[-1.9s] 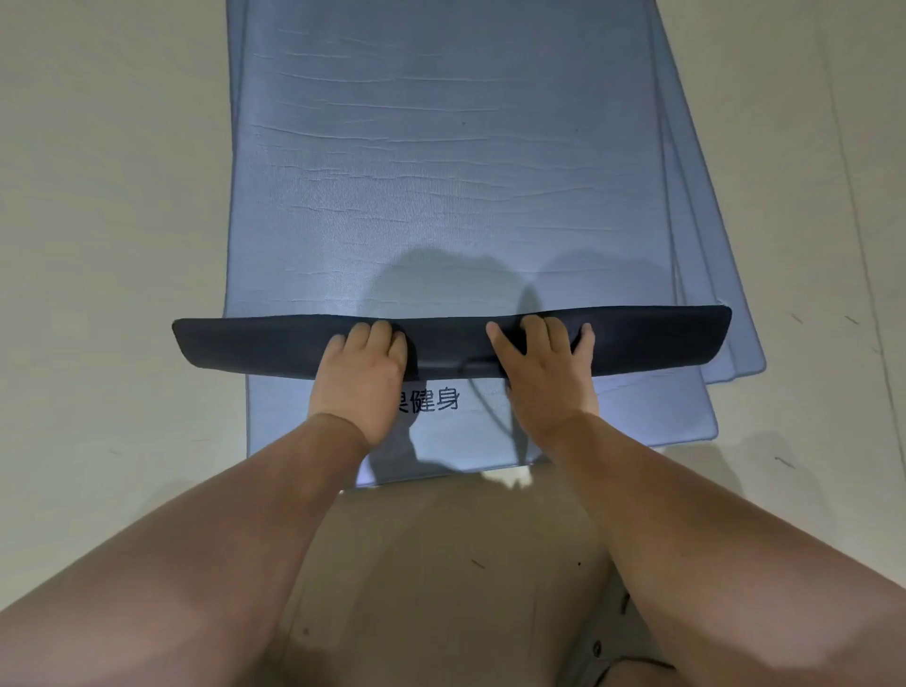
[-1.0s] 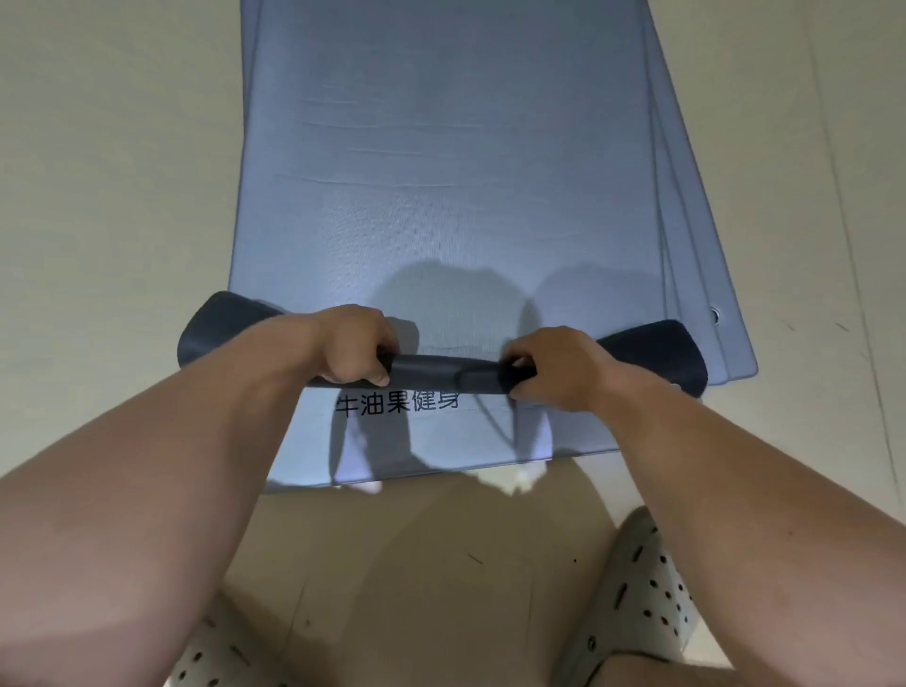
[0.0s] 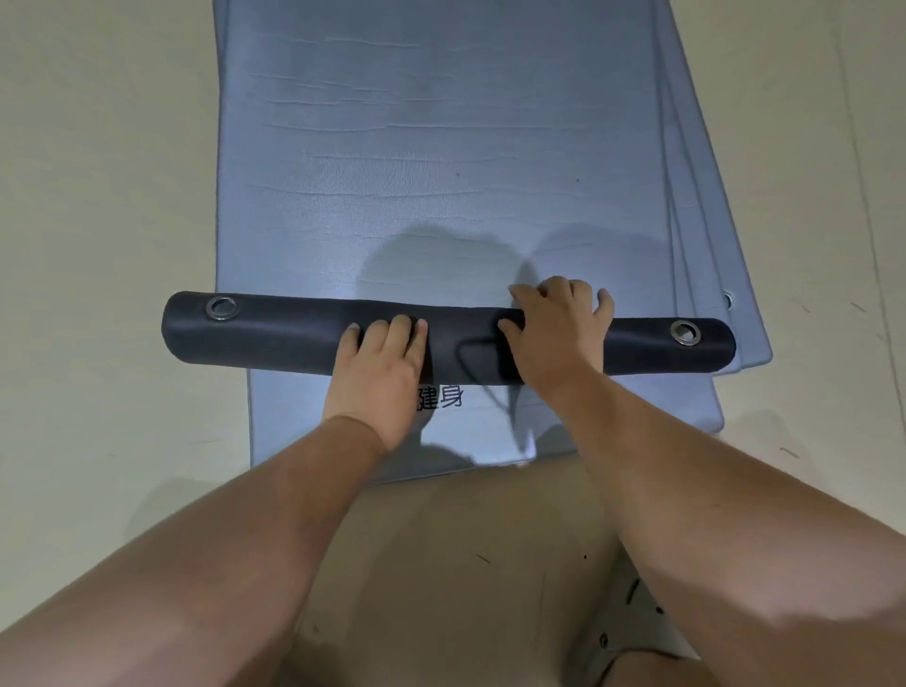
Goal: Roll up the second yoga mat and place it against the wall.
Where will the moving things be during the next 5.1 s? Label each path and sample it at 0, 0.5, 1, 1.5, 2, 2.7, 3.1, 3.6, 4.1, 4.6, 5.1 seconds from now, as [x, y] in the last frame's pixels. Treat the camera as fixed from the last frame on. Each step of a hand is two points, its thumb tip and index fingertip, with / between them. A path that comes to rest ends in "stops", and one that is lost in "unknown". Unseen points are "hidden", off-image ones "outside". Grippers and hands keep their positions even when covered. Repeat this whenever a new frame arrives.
gray-blue yoga mat with black underside: [453, 331] [456, 319] [453, 306] [449, 333] [450, 294] [444, 242] [443, 234] [443, 261] [455, 303] [459, 264] [456, 211]
left hand: [413, 387]/[416, 318] [421, 348]/[421, 286] [419, 336]/[421, 285] [441, 415]/[419, 324] [462, 360]/[425, 241] [448, 333]/[410, 216] [451, 309]/[414, 201] [439, 354]/[415, 234] [448, 401]/[418, 297] [476, 334]/[429, 215] [443, 301]/[412, 186]
right hand: [505, 313]/[514, 290] [509, 354]/[503, 297] [513, 339]/[485, 293] [501, 356]/[476, 334] [457, 373]/[491, 287] [461, 290]/[486, 195] [495, 269]/[466, 198] [507, 311]/[469, 225] [508, 334]/[474, 295] [485, 333]/[514, 259] [464, 286]/[510, 161]

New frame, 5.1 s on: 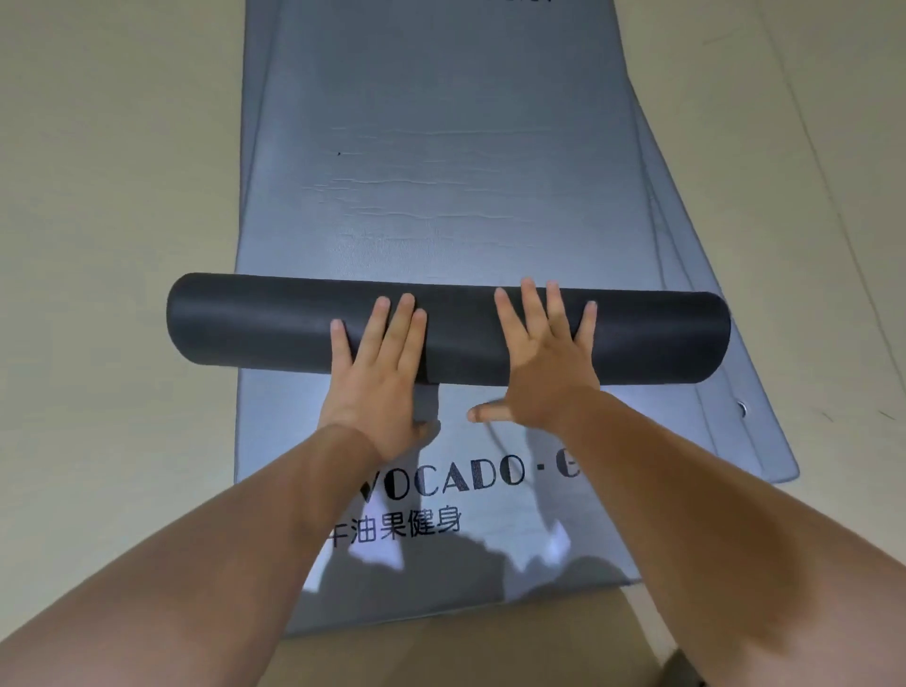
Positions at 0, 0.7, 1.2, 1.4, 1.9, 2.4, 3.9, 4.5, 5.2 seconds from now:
gray-blue yoga mat with black underside: [453, 331] [452, 298] [436, 429] [450, 419] [453, 385] [454, 340] [435, 385] [432, 428] [431, 360]
left hand: [440, 419]/[409, 309] [437, 341]/[424, 267] [384, 479]/[403, 404] [438, 474]/[434, 354] [464, 453]/[445, 317] [465, 416]/[431, 311] [373, 415]/[412, 336] [390, 494]/[404, 391] [469, 454]/[411, 311]
right hand: [461, 405]/[506, 283] [523, 328]/[478, 252] [509, 463]/[455, 391] [500, 462]/[453, 377] [478, 432]/[490, 335] [463, 413]/[498, 288] [506, 430]/[478, 338] [470, 521]/[481, 402] [446, 361]/[466, 285]

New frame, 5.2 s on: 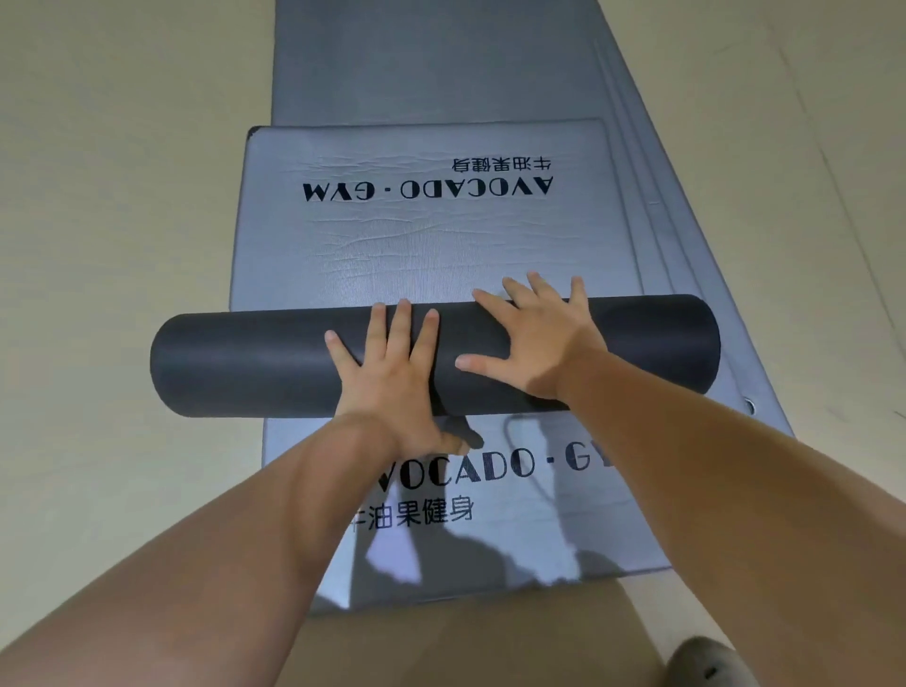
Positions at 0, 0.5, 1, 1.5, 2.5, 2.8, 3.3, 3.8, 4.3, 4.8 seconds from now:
gray-blue yoga mat with black underside: [444, 354] [450, 318] [445, 284] [435, 358] [401, 343] [399, 312] [398, 269] [399, 252] [408, 350] [403, 402]
left hand: [480, 442]/[425, 308] [477, 366]/[435, 247] [444, 339]/[425, 231] [430, 402]/[419, 316] [423, 438]/[368, 326] [428, 380]/[372, 261] [407, 350]/[378, 221] [394, 306]/[388, 202] [391, 401]/[400, 310] [376, 455]/[401, 349]
right hand: [459, 354]/[478, 285] [477, 349]/[507, 285] [500, 336]/[481, 222] [487, 406]/[473, 306] [417, 366]/[444, 278] [419, 397]/[450, 293] [419, 326]/[437, 199] [449, 295]/[409, 191] [448, 391]/[419, 291] [410, 479]/[418, 362]

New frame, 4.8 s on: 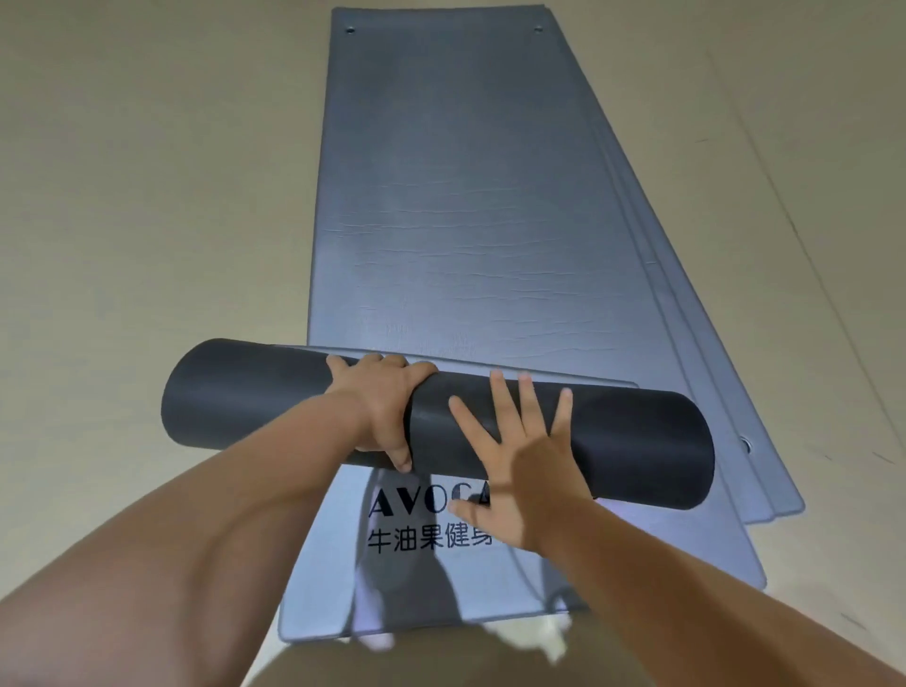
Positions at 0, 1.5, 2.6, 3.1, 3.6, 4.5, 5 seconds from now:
gray-blue yoga mat with black underside: [439, 422] [433, 379] [437, 428] [425, 42] hidden hidden hidden
left hand: [412, 470]/[434, 377] [445, 383]/[421, 324] [414, 397]/[425, 402] outside/[358, 75] unknown
right hand: [444, 492]/[456, 385] [464, 431]/[460, 327] [427, 413]/[429, 395] outside unknown

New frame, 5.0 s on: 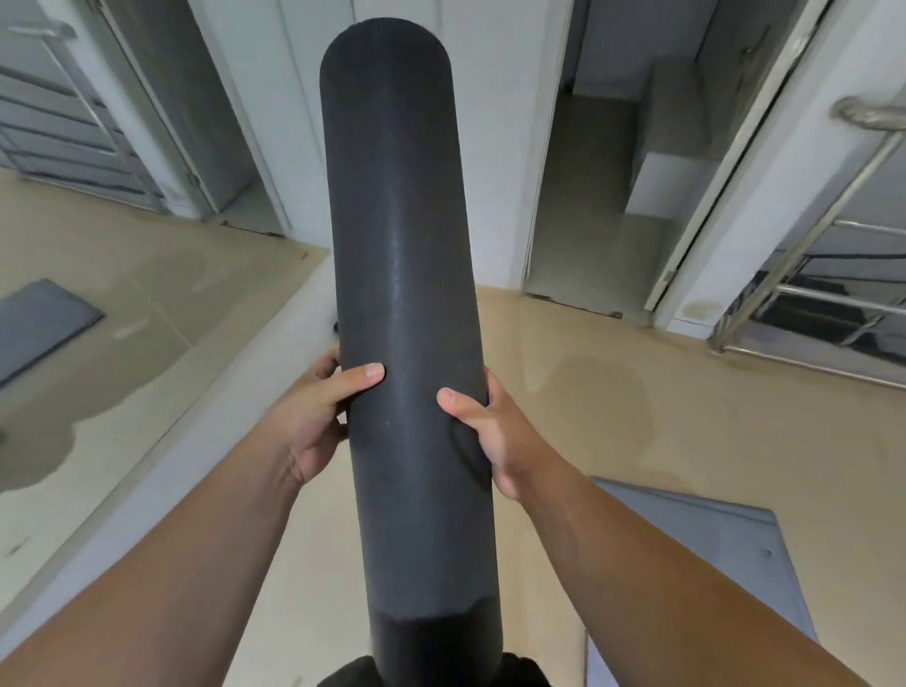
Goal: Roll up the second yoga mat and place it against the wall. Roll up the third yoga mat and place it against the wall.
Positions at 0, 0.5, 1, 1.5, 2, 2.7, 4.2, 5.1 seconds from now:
gray-blue yoga mat with black underside: [413, 361] [364, 194] [413, 165] [426, 250] [412, 306] [402, 300] [411, 184] hidden
left hand: [383, 371]/[382, 346] [338, 182]/[350, 190] [400, 153]/[400, 165] [417, 248]/[417, 252] [410, 300]/[408, 307] [395, 302]/[398, 294] [422, 193]/[411, 185] [515, 301]/[534, 299]
right hand: [432, 397]/[440, 365] [365, 202]/[388, 199] [413, 168]/[428, 176] [423, 253]/[433, 258] [411, 302]/[419, 310] [395, 303]/[417, 304] [440, 195]/[464, 193] [493, 378]/[528, 431]

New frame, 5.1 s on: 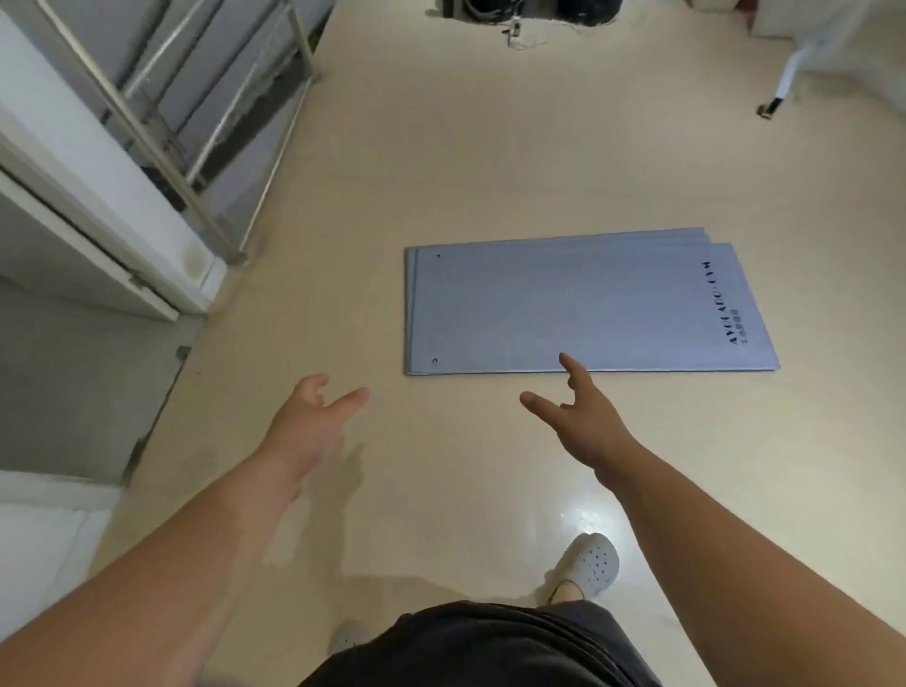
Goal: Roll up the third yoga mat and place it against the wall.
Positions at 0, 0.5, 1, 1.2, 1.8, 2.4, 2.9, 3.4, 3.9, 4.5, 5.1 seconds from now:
gray-blue yoga mat with black underside: [580, 307] [580, 307] [580, 307] [580, 307] [580, 307] [580, 307] [580, 307] [580, 307] [580, 307] [602, 315] [584, 311]
left hand: [367, 387]/[332, 374] [775, 249]/[725, 242] [889, 119]/[842, 125] [904, 113]/[858, 118] outside/[885, 101] [895, 154]/[867, 182] [812, 259]/[794, 279] [739, 310]/[724, 326] [762, 327]/[733, 335] [767, 323]/[736, 325] [739, 320]/[749, 322]
right hand: [522, 391]/[562, 348] [902, 287]/outside outside outside outside [882, 119]/[839, 121] [798, 233]/[766, 232] [728, 289]/[704, 284] [746, 290]/[715, 293] [744, 289]/[738, 290] [729, 282]/[728, 280]

